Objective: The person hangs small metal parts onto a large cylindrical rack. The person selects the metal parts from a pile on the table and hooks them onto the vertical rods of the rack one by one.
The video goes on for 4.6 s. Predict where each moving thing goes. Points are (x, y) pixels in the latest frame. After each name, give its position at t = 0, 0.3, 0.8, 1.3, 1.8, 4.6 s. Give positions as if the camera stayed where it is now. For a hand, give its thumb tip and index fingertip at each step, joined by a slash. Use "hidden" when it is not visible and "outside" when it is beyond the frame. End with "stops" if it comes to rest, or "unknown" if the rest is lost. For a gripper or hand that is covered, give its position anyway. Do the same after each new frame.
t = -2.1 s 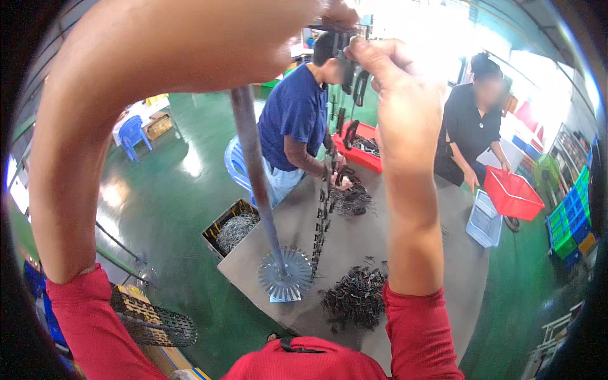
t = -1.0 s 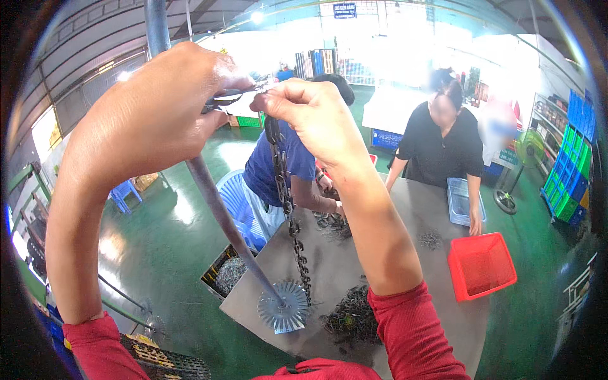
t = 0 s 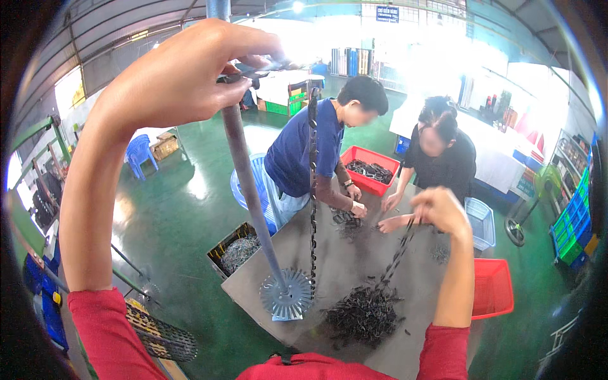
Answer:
metal rack with toothed discs: (247, 185) (247, 185) (247, 180) (242, 181) (251, 188) (151, 185)
string of black metal parts: (399, 252) (383, 258) hidden hidden hidden hidden
string of black metal parts: hidden hidden (316, 184) (352, 223) (335, 223) hidden
left hand: (241, 82)/(276, 54) (266, 90)/(295, 62) (243, 74)/(279, 62) (234, 74)/(283, 54) (250, 78)/(301, 60) unknown
right hand: (414, 215)/(409, 206) (394, 213)/(394, 200) (304, 92)/(300, 91) (358, 127)/(354, 130) (317, 82)/(306, 82) (101, 118)/(111, 120)

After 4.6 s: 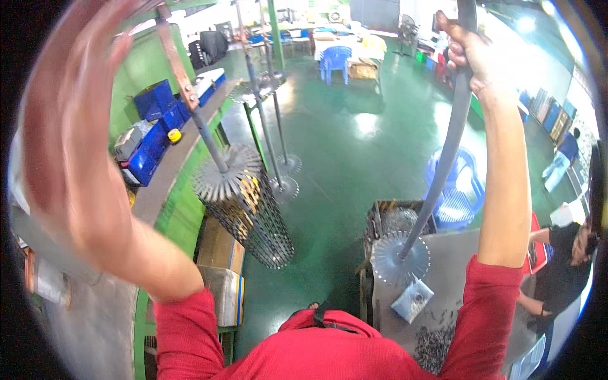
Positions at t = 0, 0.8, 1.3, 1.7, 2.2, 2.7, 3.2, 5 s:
metal rack with toothed discs: (454, 138) (304, 62) (273, 77) (249, 119) (209, 130) (386, 274) stops
metal rack loaded with black parts: (247, 209) (245, 191) (231, 209) (213, 227) (204, 227) (204, 239) (232, 261) (510, 269)
left hand: (61, 116)/(80, 30) (204, 118)/(204, 124) (160, 177)/(160, 190) (143, 198)/(145, 213) (145, 192)/(152, 214) (132, 165)/(136, 187) (179, 179)/(179, 196) unknown
right hand: (441, 22)/(437, 31) (310, 128)/(310, 125) (275, 162)/(273, 159) (267, 179)/(265, 170) (253, 175)/(251, 168) (303, 203)/(304, 192) (308, 216)/(306, 211) unknown

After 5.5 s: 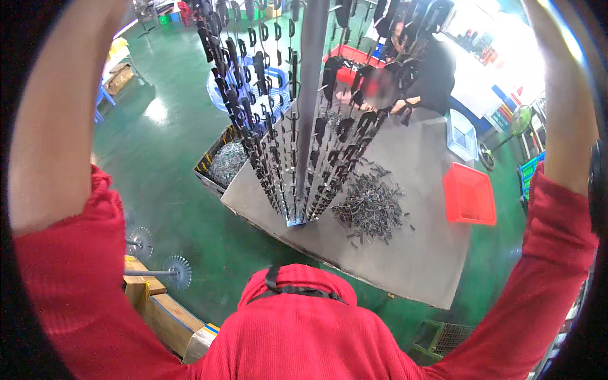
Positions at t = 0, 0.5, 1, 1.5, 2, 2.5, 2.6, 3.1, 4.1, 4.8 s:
metal rack loaded with black parts: (315, 92) (318, 66) (341, 76) (396, 74) (437, 74) (430, 59) (431, 55) (435, 45) (435, 61) (421, 67)
string of black metal parts: hidden hidden hidden hidden (423, 79) (419, 71) (422, 69) (437, 62) hidden hidden

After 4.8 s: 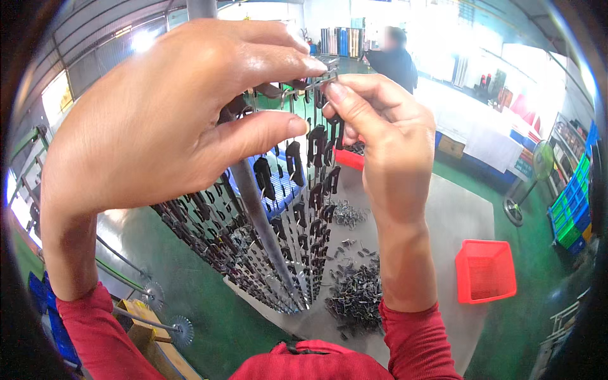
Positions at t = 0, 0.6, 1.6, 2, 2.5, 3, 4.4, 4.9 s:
metal rack loaded with black parts: (258, 218) (246, 217) (237, 224) (234, 226) (241, 228) (235, 220) (243, 225) (250, 232)
string of black metal parts: (328, 209) (389, 234) hidden hidden hidden hidden hidden hidden
string of black metal parts: hidden hidden (346, 204) (386, 233) hidden hidden hidden hidden
string of black metal parts: hidden hidden hidden hidden (307, 218) (376, 207) hidden hidden
left hand: (268, 128)/(305, 67) (274, 130)/(285, 53) (243, 142)/(269, 70) (242, 142)/(257, 65) (261, 172)/(282, 81) (238, 133)/(262, 64) (260, 133)/(290, 62) (266, 170)/(296, 79)
right hand: (334, 87)/(327, 89) (409, 151)/(409, 137) (371, 89)/(359, 87) (392, 147)/(392, 128) (300, 101)/(284, 104) (414, 111)/(402, 107) (408, 127)/(401, 118) (327, 108)/(307, 98)

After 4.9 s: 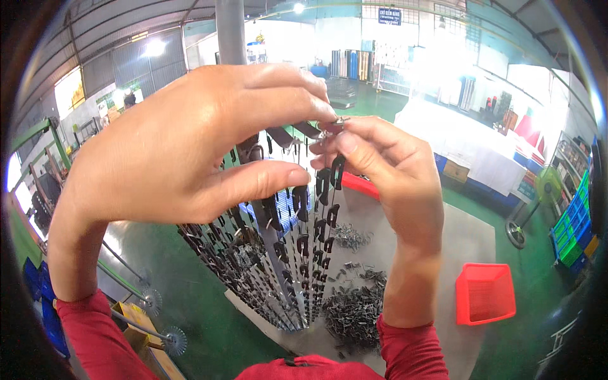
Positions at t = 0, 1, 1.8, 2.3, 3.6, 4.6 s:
metal rack loaded with black parts: (274, 247) (275, 248) (273, 253) (273, 252) (305, 232) (283, 238)
left hand: (291, 193)/(320, 113) (296, 203)/(337, 103) (288, 171)/(327, 114) (303, 180)/(342, 103) (317, 197)/(329, 117) (296, 208)/(330, 119)
right hand: (345, 139)/(326, 128) (385, 167)/(379, 148) (393, 140)/(380, 134) (399, 164)/(396, 148) (375, 139)/(349, 160) (356, 158)/(340, 145)

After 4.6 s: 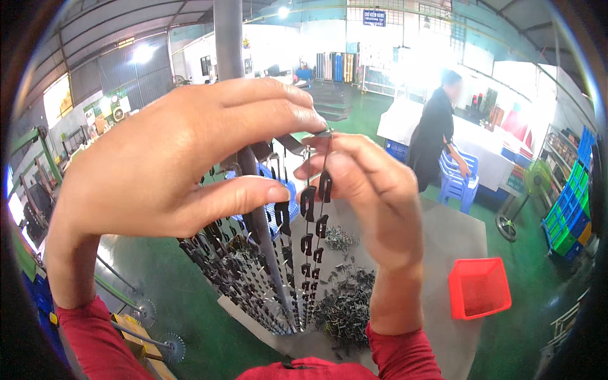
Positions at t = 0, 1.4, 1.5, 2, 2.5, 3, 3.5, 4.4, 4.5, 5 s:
metal rack loaded with black parts: (264, 242) (258, 268) (260, 255) (255, 243) (245, 241) (237, 242) (240, 247) (246, 252) stops
string of black metal parts: (320, 233) (381, 254) hidden hidden hidden hidden hidden hidden hidden hidden
string of black metal parts: hidden hidden (313, 240) (314, 225) (370, 237) hidden hidden hidden hidden hidden
string of black metal parts: hidden hidden hidden hidden (293, 218) (292, 229) (379, 244) hidden hidden hidden
string of black metal parts: hidden hidden hidden hidden hidden hidden (291, 233) (372, 241) (388, 239) hidden
left hand: (275, 212)/(307, 123) (288, 216)/(307, 115) (282, 211)/(309, 99) (265, 187)/(309, 119) (256, 172)/(287, 98) (247, 202)/(276, 116) (267, 203)/(302, 98) (269, 195)/(299, 110) (266, 197)/(293, 107) (250, 213)/(280, 133)
right hand: (335, 160)/(319, 148) (399, 178)/(400, 166) (384, 173)/(383, 157) (327, 140)/(314, 141) (399, 164)/(398, 151) (300, 141)/(289, 135) (405, 162)/(406, 152) (404, 157)/(402, 144) (406, 165)/(406, 149) (312, 159)/(297, 153)

